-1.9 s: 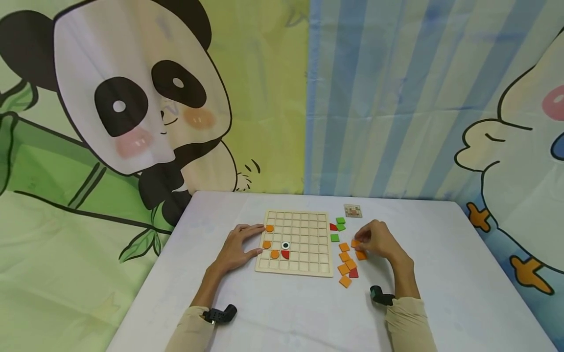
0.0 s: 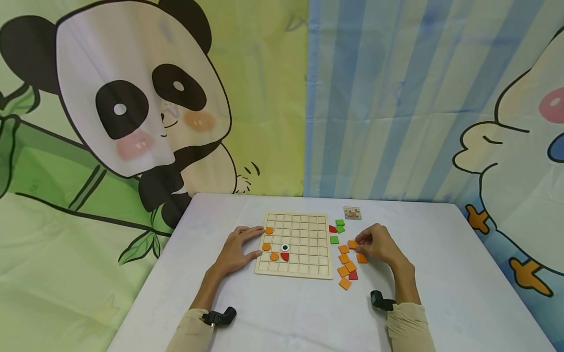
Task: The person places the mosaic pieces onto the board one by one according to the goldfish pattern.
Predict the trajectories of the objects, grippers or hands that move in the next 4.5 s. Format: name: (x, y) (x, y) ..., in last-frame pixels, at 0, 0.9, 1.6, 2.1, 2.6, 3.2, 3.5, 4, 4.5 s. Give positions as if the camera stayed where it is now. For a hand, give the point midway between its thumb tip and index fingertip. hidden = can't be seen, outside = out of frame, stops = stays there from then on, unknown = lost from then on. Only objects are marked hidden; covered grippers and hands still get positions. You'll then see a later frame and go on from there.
orange square tile: (352, 244) (348, 242) (342, 242) (336, 244) (330, 244) (322, 245) (318, 244) (311, 243) (304, 241)
right hand: (354, 247) (349, 244) (342, 244) (337, 245) (331, 246) (323, 247) (319, 247) (310, 245) (303, 243)

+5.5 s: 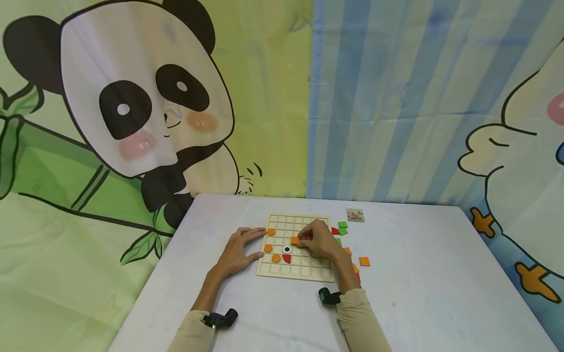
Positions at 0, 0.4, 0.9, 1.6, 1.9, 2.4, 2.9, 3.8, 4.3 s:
right hand: (295, 243) (292, 242) (289, 242) (290, 240) (298, 237) (318, 231) (333, 230) (333, 231) (328, 231)

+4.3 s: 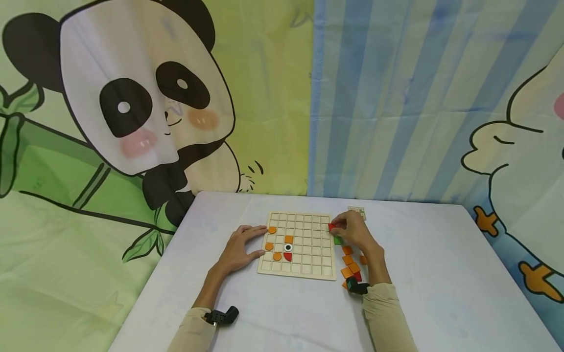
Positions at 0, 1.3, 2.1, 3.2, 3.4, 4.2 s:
red quarter-circle tile: (332, 227) (314, 230) (306, 230) (301, 229) (300, 229) (295, 230)
right hand: (329, 229) (311, 232) (304, 231) (298, 231) (297, 230) (293, 231)

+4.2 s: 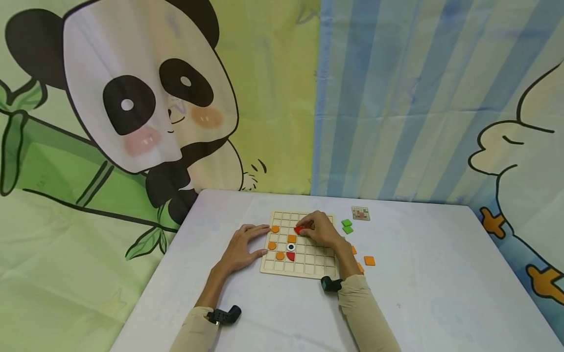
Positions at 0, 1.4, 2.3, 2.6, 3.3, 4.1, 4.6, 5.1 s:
right hand: (296, 230) (290, 230) (289, 232) (290, 232) (313, 233) (346, 242) (354, 250) (353, 252)

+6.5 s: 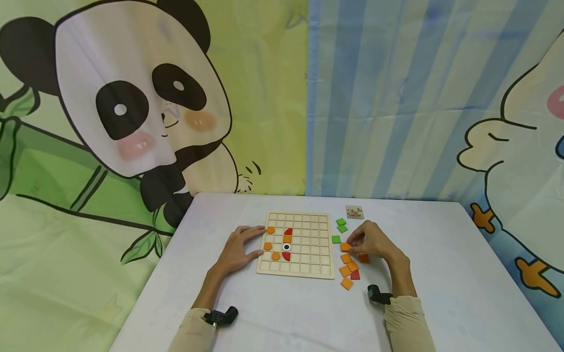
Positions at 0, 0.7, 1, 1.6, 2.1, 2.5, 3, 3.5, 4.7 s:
orange square tile: (345, 247) (341, 247) (337, 246) (327, 249) (316, 249) (305, 253) (298, 255) stops
right hand: (347, 249) (342, 249) (339, 249) (329, 251) (318, 253) (306, 256) (299, 258) (296, 259) (297, 254)

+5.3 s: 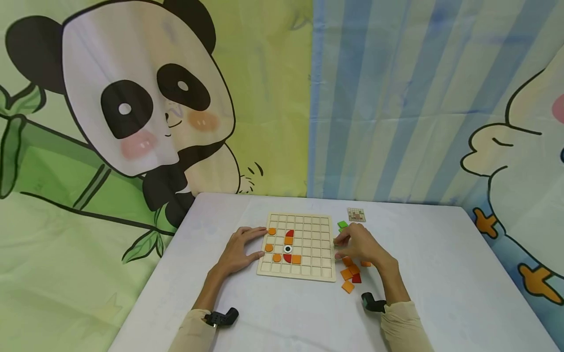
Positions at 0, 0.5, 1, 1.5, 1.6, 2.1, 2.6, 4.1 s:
orange square tile: (367, 263) (367, 263) (366, 262) (365, 261) (365, 262) (365, 260) (363, 257) (343, 253)
right hand: (333, 253) (359, 259) (368, 265) (368, 265) (368, 265) (368, 264) (364, 260) (344, 254)

